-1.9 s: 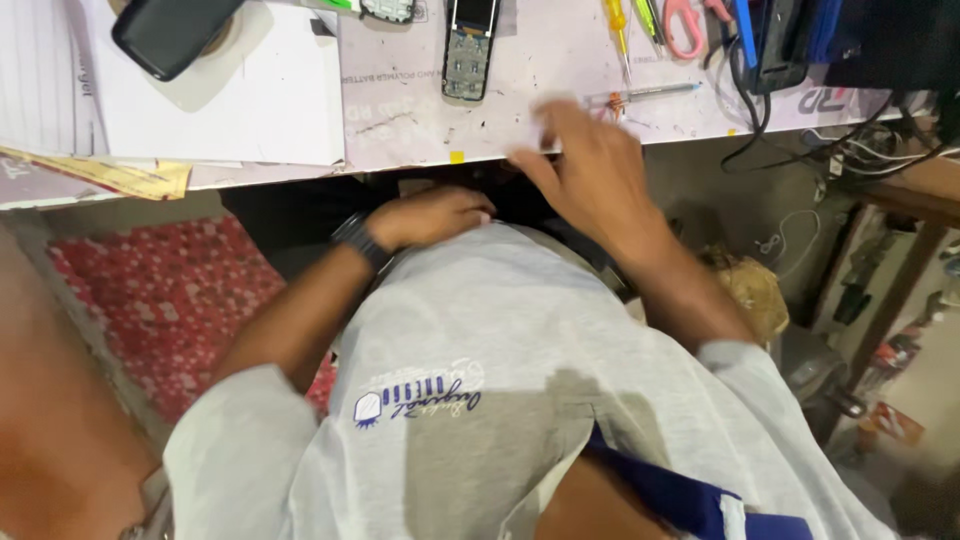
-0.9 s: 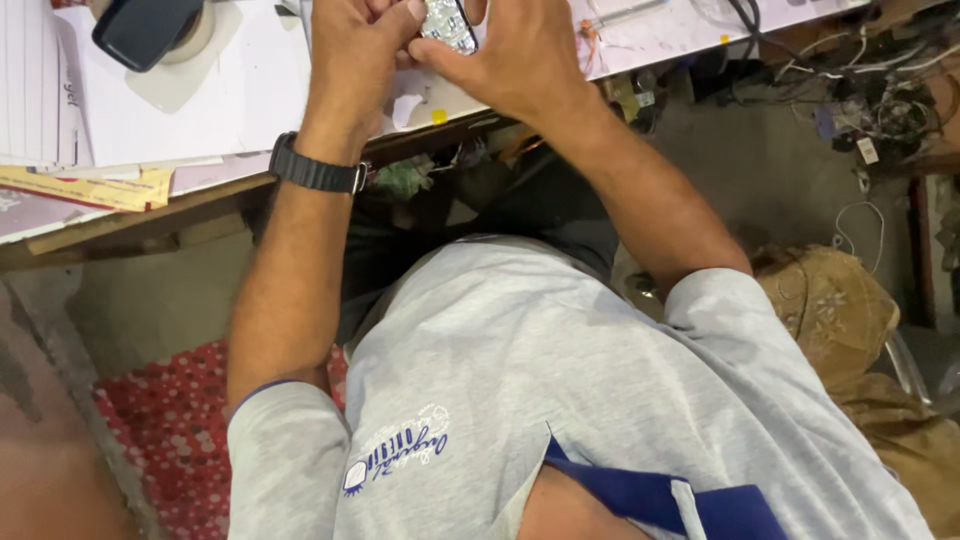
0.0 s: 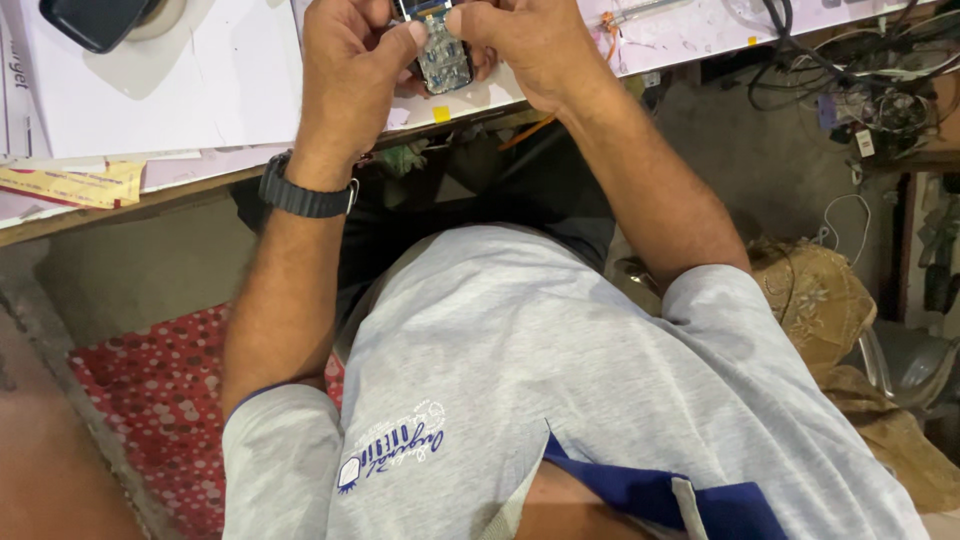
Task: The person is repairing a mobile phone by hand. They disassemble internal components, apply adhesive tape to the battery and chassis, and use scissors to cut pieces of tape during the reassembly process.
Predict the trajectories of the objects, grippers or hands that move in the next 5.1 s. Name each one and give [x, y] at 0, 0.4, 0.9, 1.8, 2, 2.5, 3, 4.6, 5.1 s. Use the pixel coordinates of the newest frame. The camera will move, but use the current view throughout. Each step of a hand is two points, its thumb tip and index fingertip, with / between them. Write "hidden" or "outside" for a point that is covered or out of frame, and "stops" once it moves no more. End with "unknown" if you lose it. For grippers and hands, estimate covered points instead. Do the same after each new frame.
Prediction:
left hand: [417, 25]/[395, 34] [418, 24]/[400, 25] [423, 28]/[400, 30] [434, 30]/outside [437, 29]/outside [433, 34]/outside [427, 35]/outside [423, 45]/[407, 42] [424, 41]/[411, 36]
right hand: [455, 18]/[463, 27] [465, 28]/[471, 35] [472, 35]/[473, 31] [477, 45]/[477, 21] [462, 49]/outside [461, 33]/outside [452, 35]/outside unknown

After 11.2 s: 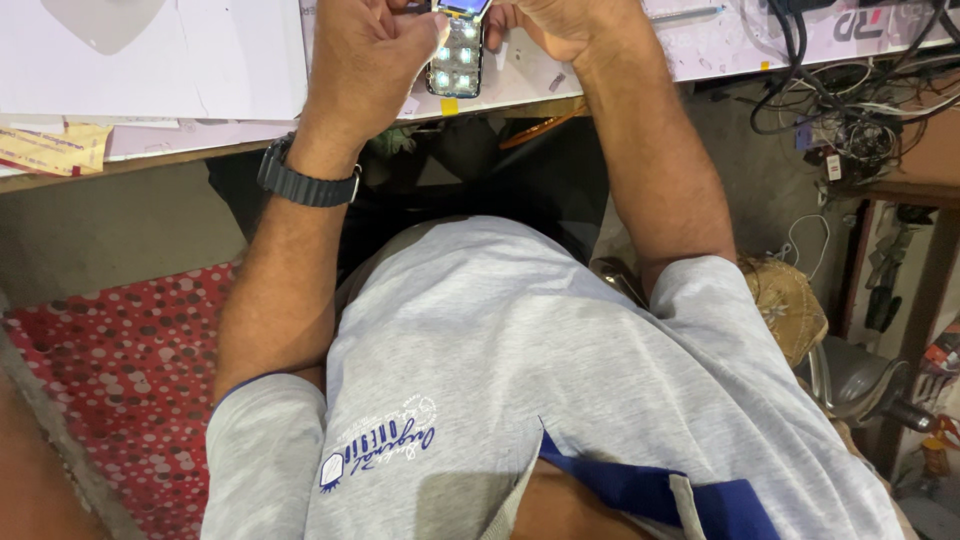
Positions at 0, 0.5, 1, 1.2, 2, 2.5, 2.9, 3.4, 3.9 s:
left hand: [439, 16]/[446, 10] [432, 27]/[417, 14] [429, 24]/[416, 29] [429, 21]/[419, 29] [426, 29]/[413, 35] [429, 37]/[430, 7] [437, 32]/[420, 19] stops

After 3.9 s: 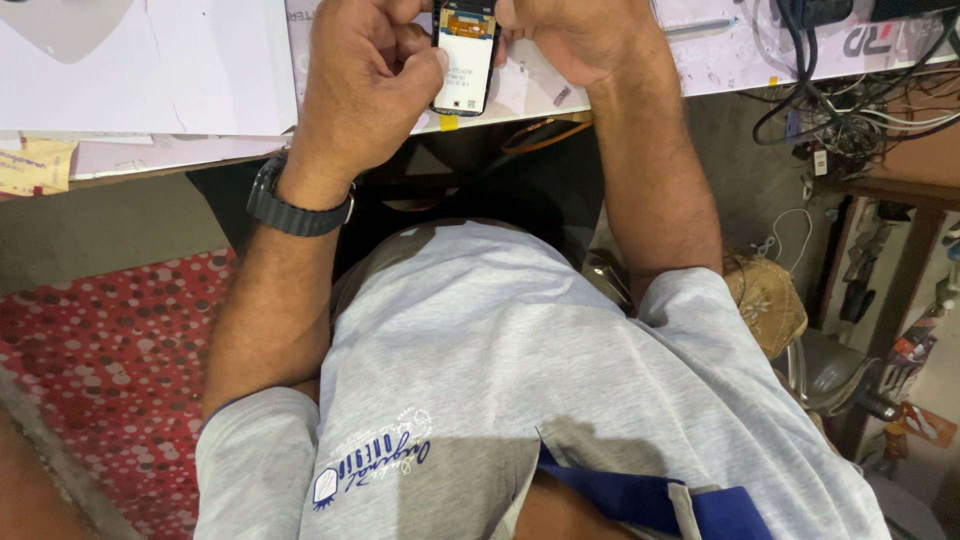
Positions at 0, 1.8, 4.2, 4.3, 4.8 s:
left hand: [434, 52]/[417, 42] [423, 20]/[410, 46] [445, 39]/[437, 37] stops
right hand: [508, 16]/[505, 9] [464, 111]/[485, 35] outside/[454, 5] outside/[454, 6] outside/[466, 5]

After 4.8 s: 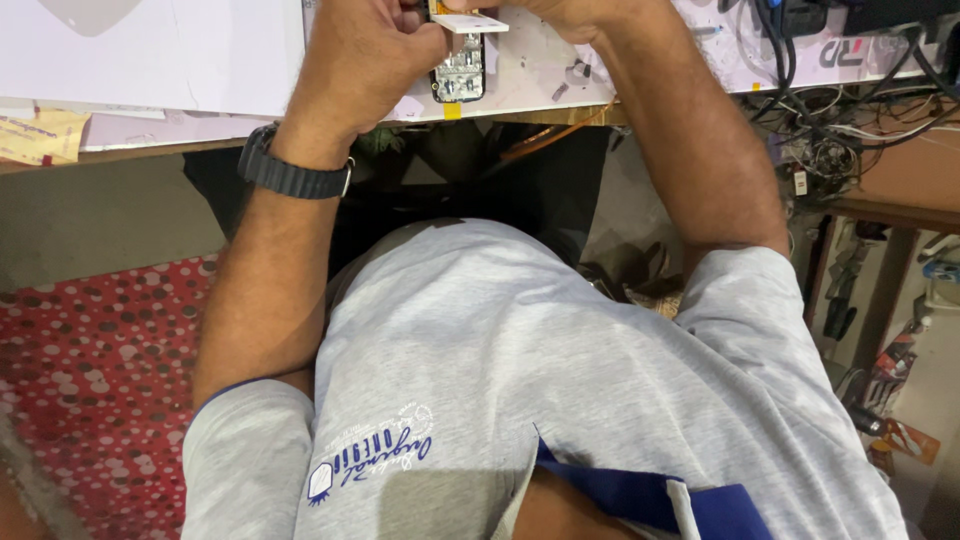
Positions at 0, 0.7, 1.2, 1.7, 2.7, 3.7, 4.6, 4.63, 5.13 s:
opened keypad phone with display: [458, 44] [454, 45] [455, 44] [457, 39] [456, 31] [457, 23] [451, 30] stops
left hand: [454, 32]/[440, 31] [436, 21]/[416, 45] [449, 25]/[425, 45] [443, 19]/[417, 41] [447, 15]/[429, 31] [446, 18]/[415, 14] [444, 22]/outside stops
right hand: outside/[471, 5] [509, 49]/[498, 31] [492, 7]/[517, 19] [496, 11]/[507, 21] [481, 13]/[483, 25] [492, 5]/outside outside/[548, 3] outside/[546, 2] outside

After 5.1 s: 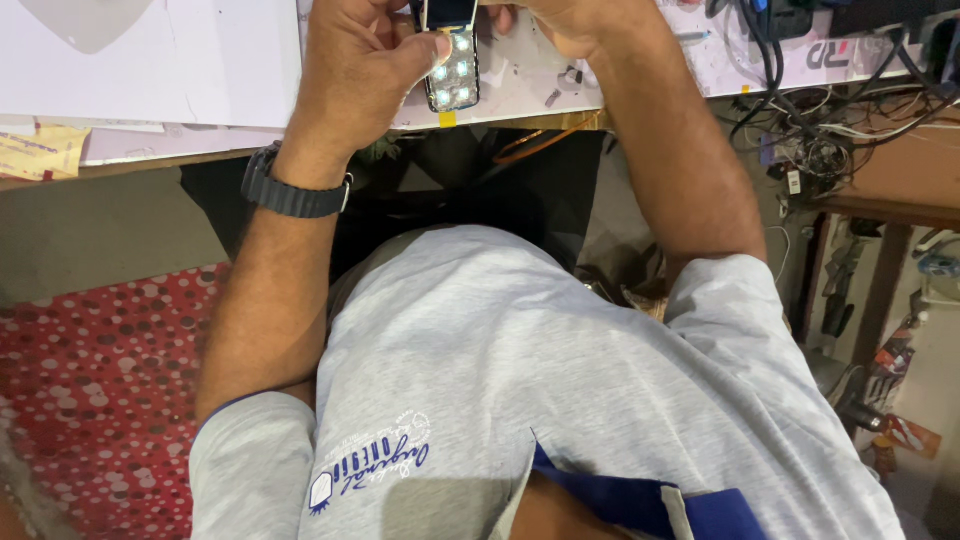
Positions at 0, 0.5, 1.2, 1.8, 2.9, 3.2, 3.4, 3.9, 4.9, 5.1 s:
opened keypad phone with display: [450, 45] [451, 51] [451, 50] [450, 49] [451, 56] [455, 58] [455, 58] [450, 60] [447, 65] [455, 71]
left hand: [445, 39]/[445, 14] [449, 38]/[442, 21] [446, 38]/[440, 24] [445, 34]/[447, 11] [446, 36]/[444, 21] [447, 43]/[443, 23] [441, 48]/[435, 31] [441, 45]/[433, 39] [445, 47]/[445, 29] [448, 58]/[442, 39]
right hand: [489, 2]/[518, 4] [491, 10]/[516, 13] [484, 16]/[506, 20] [480, 15]/[502, 23] [475, 21]/[493, 31] unknown

